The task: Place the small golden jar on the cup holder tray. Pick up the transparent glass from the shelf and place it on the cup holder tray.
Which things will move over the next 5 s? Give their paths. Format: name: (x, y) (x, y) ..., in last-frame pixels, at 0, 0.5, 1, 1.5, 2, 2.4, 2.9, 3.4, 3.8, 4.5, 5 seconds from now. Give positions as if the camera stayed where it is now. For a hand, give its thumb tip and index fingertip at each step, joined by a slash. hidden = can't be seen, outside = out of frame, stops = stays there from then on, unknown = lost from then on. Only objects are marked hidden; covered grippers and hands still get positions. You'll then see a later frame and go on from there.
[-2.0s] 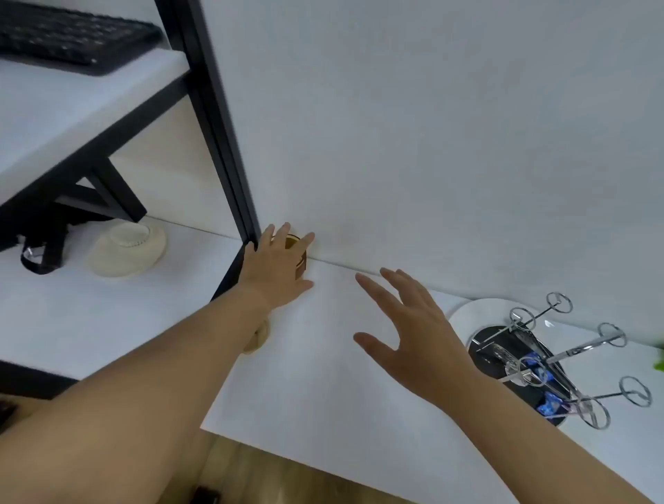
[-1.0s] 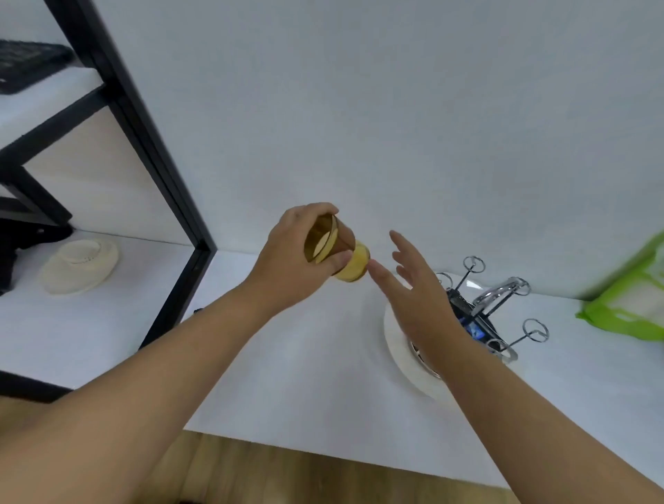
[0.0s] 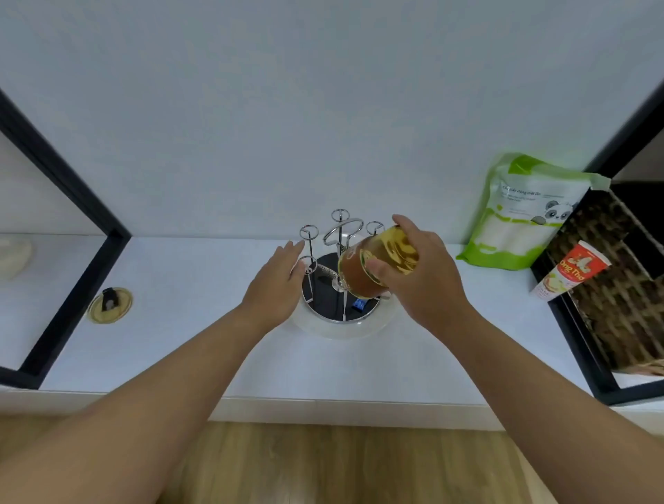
small golden jar: (378, 262) (344, 278) (347, 289) (344, 290) (364, 282) (371, 276) (373, 275) (385, 276) (385, 276) (385, 276) hidden
left hand: (300, 262)/(302, 241) (308, 270)/(306, 249) (307, 269)/(305, 248) (311, 271)/(307, 249) (321, 293)/(318, 263) (305, 267)/(302, 247) (313, 272)/(313, 255) (332, 199)/(335, 176) unknown
right hand: (371, 258)/(394, 215) (337, 286)/(344, 240) (341, 299)/(346, 254) (336, 298)/(342, 253) (356, 292)/(360, 246) (370, 282)/(366, 242) (372, 282)/(367, 238) (402, 234)/(401, 172) unknown

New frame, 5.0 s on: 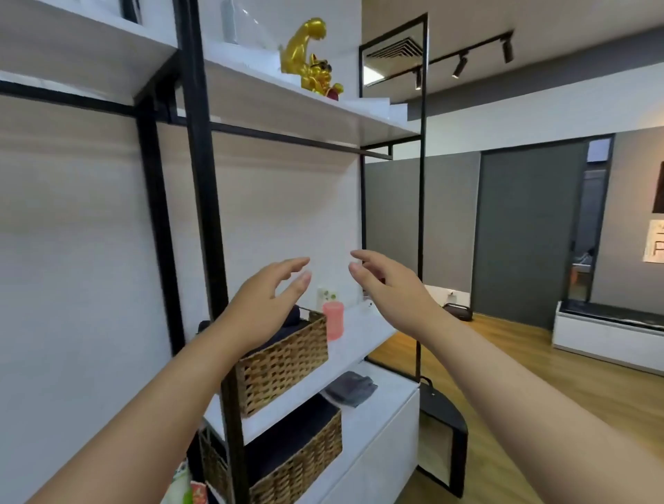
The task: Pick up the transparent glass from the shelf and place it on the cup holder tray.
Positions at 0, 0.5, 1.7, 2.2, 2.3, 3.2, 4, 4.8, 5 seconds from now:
transparent glass with panda face: (369, 298) (369, 298) (369, 298) (369, 298) (369, 296) (374, 273) (365, 238) (216, 307) (132, 346)
left hand: (307, 272)/(309, 254) (377, 262)/(374, 251) (380, 280)/(372, 272) (377, 295)/(365, 285) (377, 297)/(364, 287) (381, 271)/(367, 261) (378, 227)/(353, 216) (175, 307)/(139, 307) (57, 356)/(11, 358)
right hand: (354, 262)/(351, 250) (416, 265)/(415, 253) (384, 273)/(386, 261) (380, 287)/(380, 278) (380, 288)/(379, 280) (373, 284)/(376, 269) (358, 244)/(362, 225) (239, 316)/(201, 277) (156, 359)/(122, 307)

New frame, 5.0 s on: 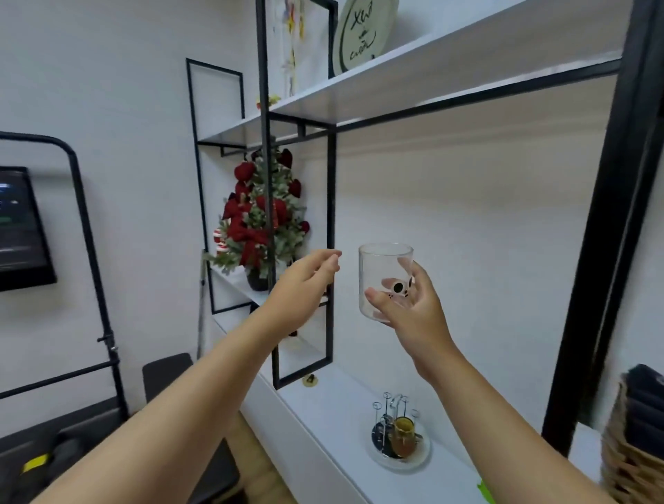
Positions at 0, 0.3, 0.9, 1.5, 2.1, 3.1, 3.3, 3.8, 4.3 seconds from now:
transparent glass with panda face: (386, 282) (360, 270) (342, 271) (356, 274) (385, 344) (368, 393) (366, 395) (365, 392) (368, 397)
left hand: (334, 257)/(341, 253) (323, 248)/(326, 243) (356, 262)/(345, 242) (363, 270)/(366, 261) (374, 341)/(379, 340) (373, 423)/(380, 404) (380, 425)/(382, 406) (383, 426)/(385, 411) (385, 434)/(386, 419)
right hand: (367, 290)/(396, 255) (344, 279)/(369, 250) (334, 280)/(356, 260) (376, 286)/(378, 287) (397, 352)/(419, 346) (376, 415)/(392, 394) (376, 417)/(391, 395) (375, 419)/(393, 389) (375, 426)/(394, 396)

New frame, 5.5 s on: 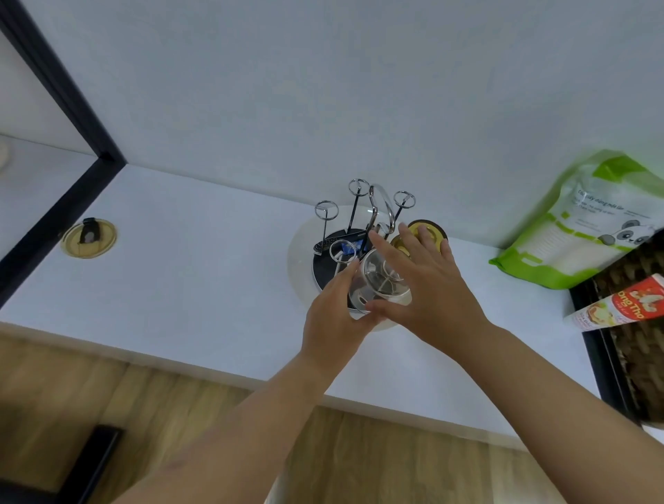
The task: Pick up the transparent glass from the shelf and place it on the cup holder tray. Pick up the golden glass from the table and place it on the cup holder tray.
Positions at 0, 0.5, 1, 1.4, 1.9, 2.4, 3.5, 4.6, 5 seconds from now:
transparent glass with panda face: (379, 281) (378, 280) (382, 282) (410, 271) (410, 271) (410, 271) (410, 271) hidden hidden
chrome cup holder with black tray: (351, 256) (351, 256) (351, 256) (354, 258) (361, 261) (370, 264) (370, 264) hidden hidden
left hand: (392, 304)/(364, 261) (367, 320)/(341, 260) (353, 314)/(323, 253) (343, 258)/(332, 211) (346, 278)/(334, 228) (359, 293)/(341, 235) unknown
right hand: (365, 299)/(374, 229) (364, 294)/(372, 237) (370, 297)/(376, 240) (386, 298)/(386, 245) (405, 290)/(401, 237) (419, 289)/(430, 226) unknown

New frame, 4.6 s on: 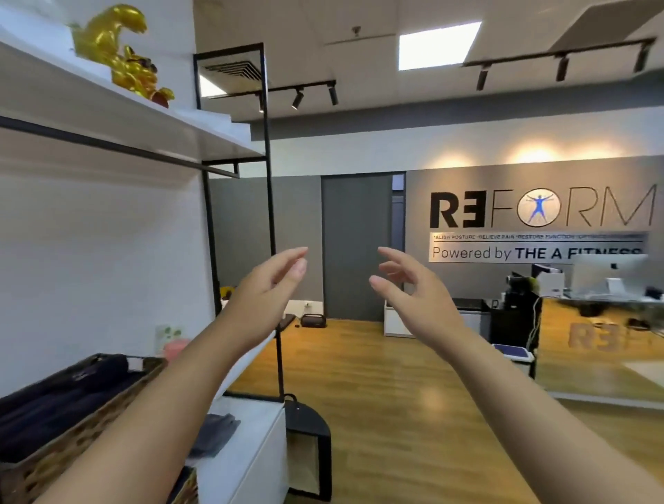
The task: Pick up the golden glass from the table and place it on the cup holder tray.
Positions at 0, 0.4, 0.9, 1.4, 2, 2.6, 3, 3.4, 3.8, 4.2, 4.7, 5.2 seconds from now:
left hand: (300, 260)/(308, 242) (411, 244)/(417, 233) (495, 253)/(510, 249) outside outside unknown
right hand: (374, 276)/(378, 245) (456, 260)/(463, 237) (543, 269)/(556, 253) outside outside unknown

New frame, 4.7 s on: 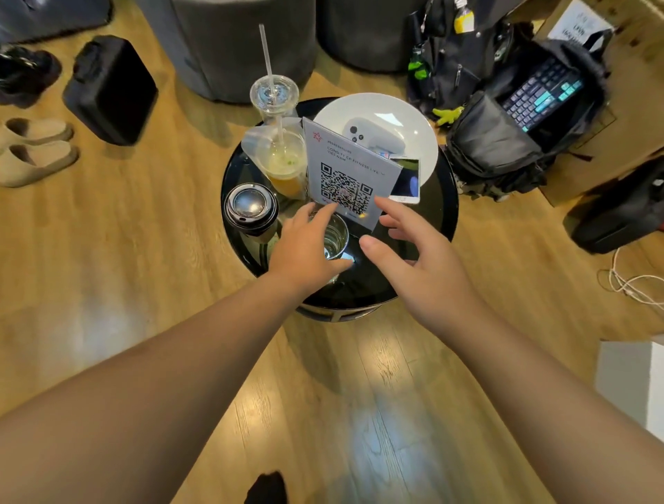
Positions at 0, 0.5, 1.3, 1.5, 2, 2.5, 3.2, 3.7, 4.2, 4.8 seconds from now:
golden drinking glass: (332, 239) (335, 200) hidden hidden hidden hidden hidden hidden hidden hidden
left hand: (352, 259)/(332, 201) (358, 219)/(338, 145) unknown
right hand: (367, 238)/(380, 192) (360, 236)/(392, 155) unknown

